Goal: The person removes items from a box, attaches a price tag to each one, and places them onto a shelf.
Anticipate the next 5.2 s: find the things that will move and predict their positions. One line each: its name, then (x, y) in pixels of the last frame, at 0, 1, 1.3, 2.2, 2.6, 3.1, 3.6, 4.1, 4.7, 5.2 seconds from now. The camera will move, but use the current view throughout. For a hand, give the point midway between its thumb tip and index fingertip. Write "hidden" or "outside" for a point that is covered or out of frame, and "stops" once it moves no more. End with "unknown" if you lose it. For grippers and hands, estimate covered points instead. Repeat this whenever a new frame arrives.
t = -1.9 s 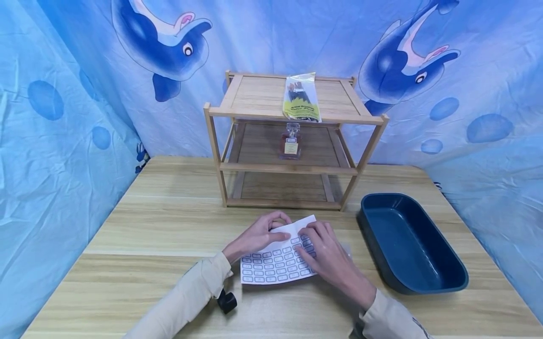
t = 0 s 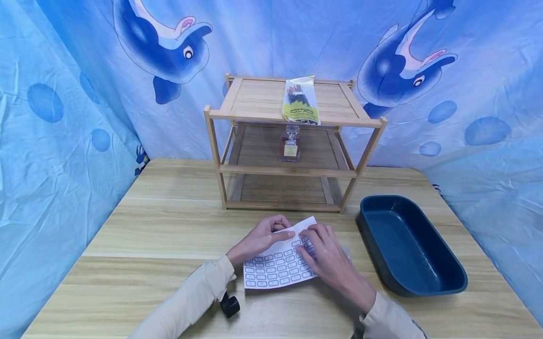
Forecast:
small price tag sticker: (297, 243) (297, 243) (297, 243) (297, 244) (297, 245) (297, 242) (300, 238) (301, 238) (304, 237) (306, 235)
left hand: (288, 236) (290, 235) (291, 235) (292, 233) (292, 233) (289, 239) (287, 243) (285, 245) (295, 241) (299, 240)
right hand: (295, 245) (297, 246) (297, 246) (297, 247) (297, 247) (298, 246) (302, 243) (302, 242) (307, 241) (308, 239)

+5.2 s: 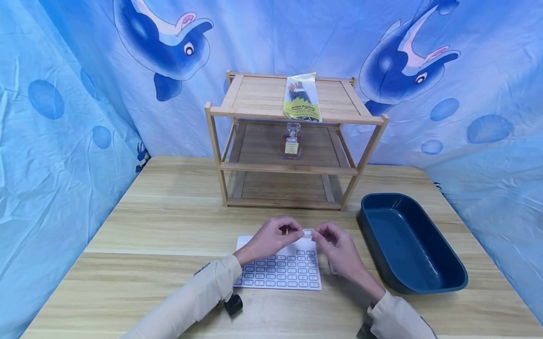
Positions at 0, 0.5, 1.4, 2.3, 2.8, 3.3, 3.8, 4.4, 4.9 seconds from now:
small price tag sticker: (307, 233) (312, 234) (329, 239) (338, 251) (340, 256) stops
left hand: (299, 237) (304, 238) (320, 244) (330, 256) (331, 261) (332, 263) stops
right hand: (309, 236) (315, 237) (331, 243) (342, 254) (344, 260) stops

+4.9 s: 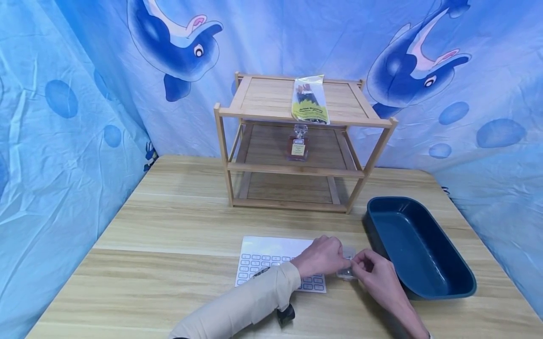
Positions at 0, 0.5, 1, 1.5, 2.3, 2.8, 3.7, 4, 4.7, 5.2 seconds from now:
small price tag sticker: (349, 260) (348, 261) (347, 262) (347, 261) (346, 261) (345, 260) (344, 258) (341, 257) (333, 243) (331, 238)
small clear plastic box of pins: (347, 265) (347, 265) (347, 265) (347, 265) (347, 265) (345, 263) (344, 261) (340, 259) (333, 244) (332, 239)
left hand: (340, 269) (337, 267) (335, 266) (336, 266) (334, 267) (339, 260) (338, 261) (333, 259) (287, 216) (228, 171)
right hand: (350, 266) (349, 265) (349, 264) (350, 264) (350, 263) (350, 264) (344, 262) (339, 260) (334, 247) (333, 242)

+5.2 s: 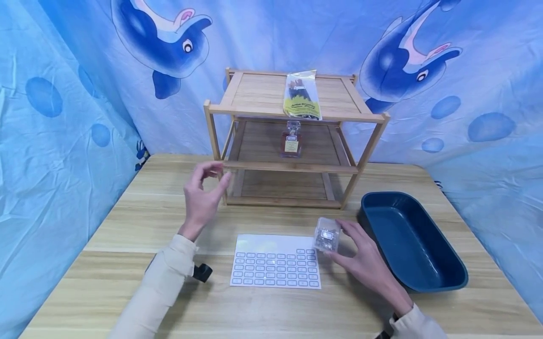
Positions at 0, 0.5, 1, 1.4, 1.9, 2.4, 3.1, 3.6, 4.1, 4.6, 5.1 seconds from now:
small price tag sticker: (326, 234) (323, 233) (321, 230) (316, 223) (305, 209) (298, 197) (291, 186) (288, 185) stops
small clear plastic box of pins: (327, 235) (323, 234) (321, 231) (316, 224) (305, 210) (298, 198) (292, 189) (289, 186) (287, 186) stops
left hand: (220, 169) (210, 157) stops
right hand: (328, 238) (324, 237) (321, 234) (316, 225) (305, 212) (298, 199) (290, 188) (287, 185) (285, 184) stops

